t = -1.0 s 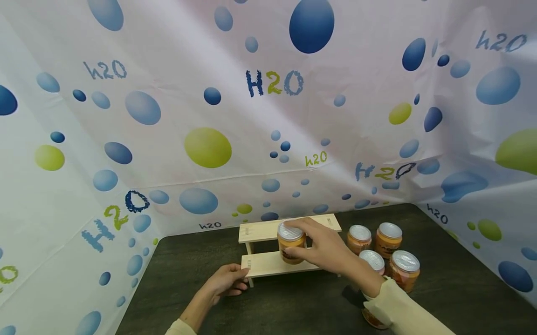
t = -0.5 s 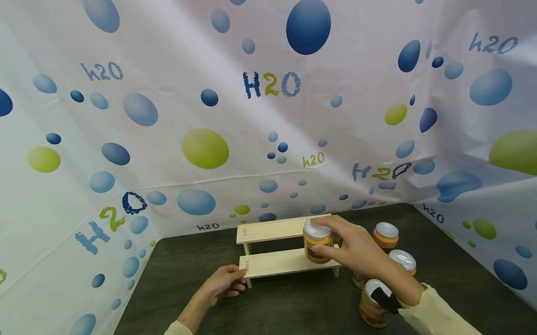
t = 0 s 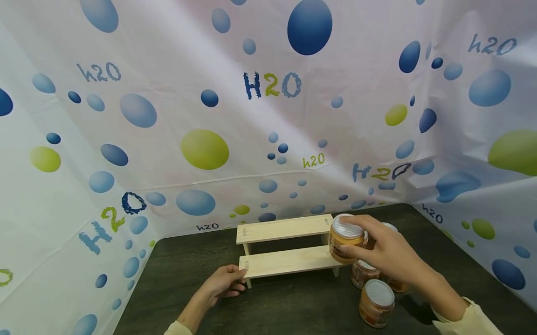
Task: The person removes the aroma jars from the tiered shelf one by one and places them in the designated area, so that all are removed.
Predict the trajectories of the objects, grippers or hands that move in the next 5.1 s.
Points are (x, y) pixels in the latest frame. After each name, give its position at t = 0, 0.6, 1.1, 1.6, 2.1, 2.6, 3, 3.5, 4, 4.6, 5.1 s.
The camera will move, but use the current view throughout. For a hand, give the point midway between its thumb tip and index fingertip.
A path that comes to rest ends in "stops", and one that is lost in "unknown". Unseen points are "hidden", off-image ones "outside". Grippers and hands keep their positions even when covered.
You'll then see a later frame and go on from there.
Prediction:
orange aroma jar with silver lid: (347, 238) (387, 246) (415, 263) (422, 279) (419, 293) (419, 300) (419, 303) (418, 302) stops
right hand: (342, 234) (384, 242) (411, 257) (417, 274) (415, 290) (417, 295) (415, 296) stops

